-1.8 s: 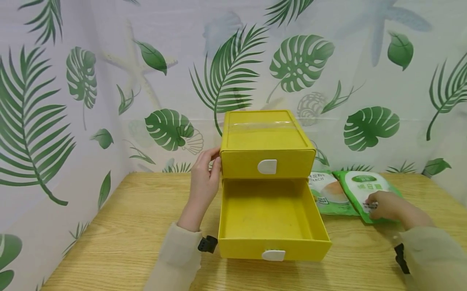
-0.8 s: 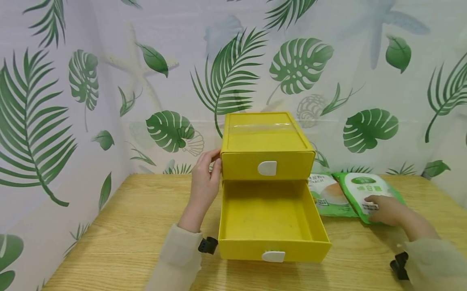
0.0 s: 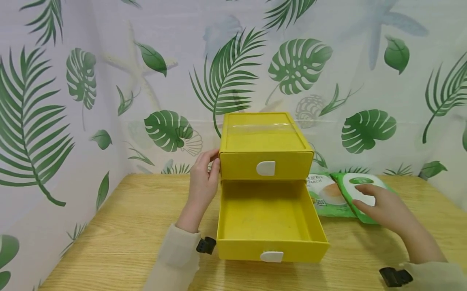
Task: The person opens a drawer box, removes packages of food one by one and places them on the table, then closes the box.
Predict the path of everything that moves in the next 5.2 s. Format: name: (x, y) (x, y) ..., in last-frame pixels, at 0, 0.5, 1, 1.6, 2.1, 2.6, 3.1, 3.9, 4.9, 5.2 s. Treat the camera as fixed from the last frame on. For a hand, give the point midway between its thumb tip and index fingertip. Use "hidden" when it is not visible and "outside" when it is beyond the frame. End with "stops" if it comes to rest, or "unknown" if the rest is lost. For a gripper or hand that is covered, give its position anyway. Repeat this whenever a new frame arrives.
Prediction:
yellow drawer with white tab handle: (270, 224) (270, 224) (270, 224) (270, 224) (270, 224) (269, 224) (268, 215) (268, 212) (266, 203) (265, 199)
right hand: (350, 190) (330, 175) (322, 177) (296, 229) (280, 259) (278, 259) (277, 237) (274, 229) (272, 206) (270, 201)

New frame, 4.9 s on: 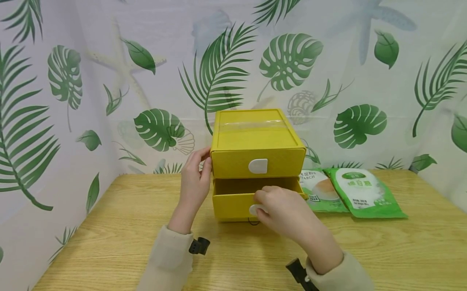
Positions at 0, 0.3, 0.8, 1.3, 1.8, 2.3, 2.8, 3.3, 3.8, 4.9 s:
yellow drawer with white tab handle: (258, 200) (258, 197) (258, 193) (257, 191) stops
yellow drawer with black loop handle: (248, 220) (248, 220) (248, 220) (248, 220) (248, 220) (248, 220) (248, 220) (255, 211) (255, 213) (260, 236)
right hand: (264, 204) (263, 199) (261, 193) (260, 191) (260, 190) (255, 201) (257, 218) (258, 229) (257, 232) (270, 276)

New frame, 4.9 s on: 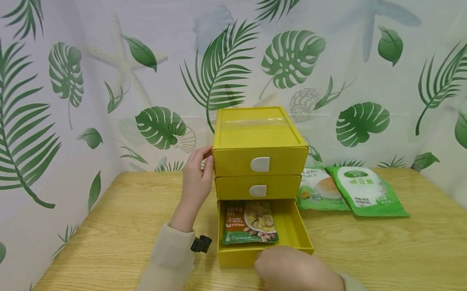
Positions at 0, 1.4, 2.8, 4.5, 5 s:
green and brown soup mix packet: (250, 222) (250, 222) (247, 222) (241, 220) (239, 214)
right hand: (272, 275) (267, 233) (269, 234) (261, 210) (263, 199)

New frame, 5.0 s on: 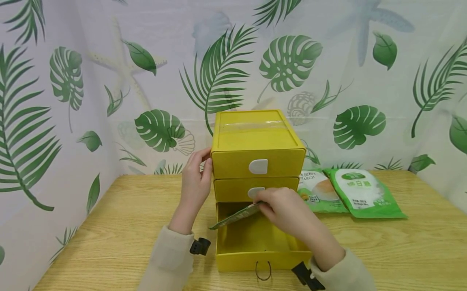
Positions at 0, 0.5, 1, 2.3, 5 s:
green and brown soup mix packet: (237, 216) (247, 220) (286, 199) (343, 224) (344, 252)
right hand: (261, 200) (269, 193) (313, 174) (359, 204) (365, 256)

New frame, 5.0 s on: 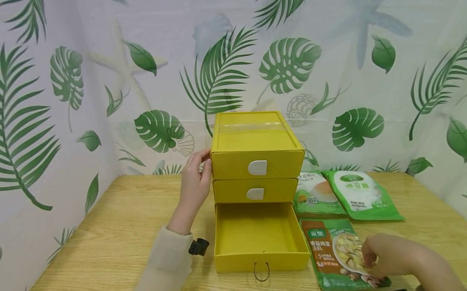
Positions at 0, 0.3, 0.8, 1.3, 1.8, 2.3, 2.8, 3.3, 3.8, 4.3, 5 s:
yellow drawer with black loop handle: (260, 238) (260, 238) (260, 238) (260, 238) (260, 238) (260, 238) (260, 238) (260, 239) (260, 237) (258, 229) hidden
right hand: (362, 257) (356, 251) (333, 236) (310, 222) (291, 243) (274, 272) (268, 279) (269, 280) (269, 272) (266, 248) unknown

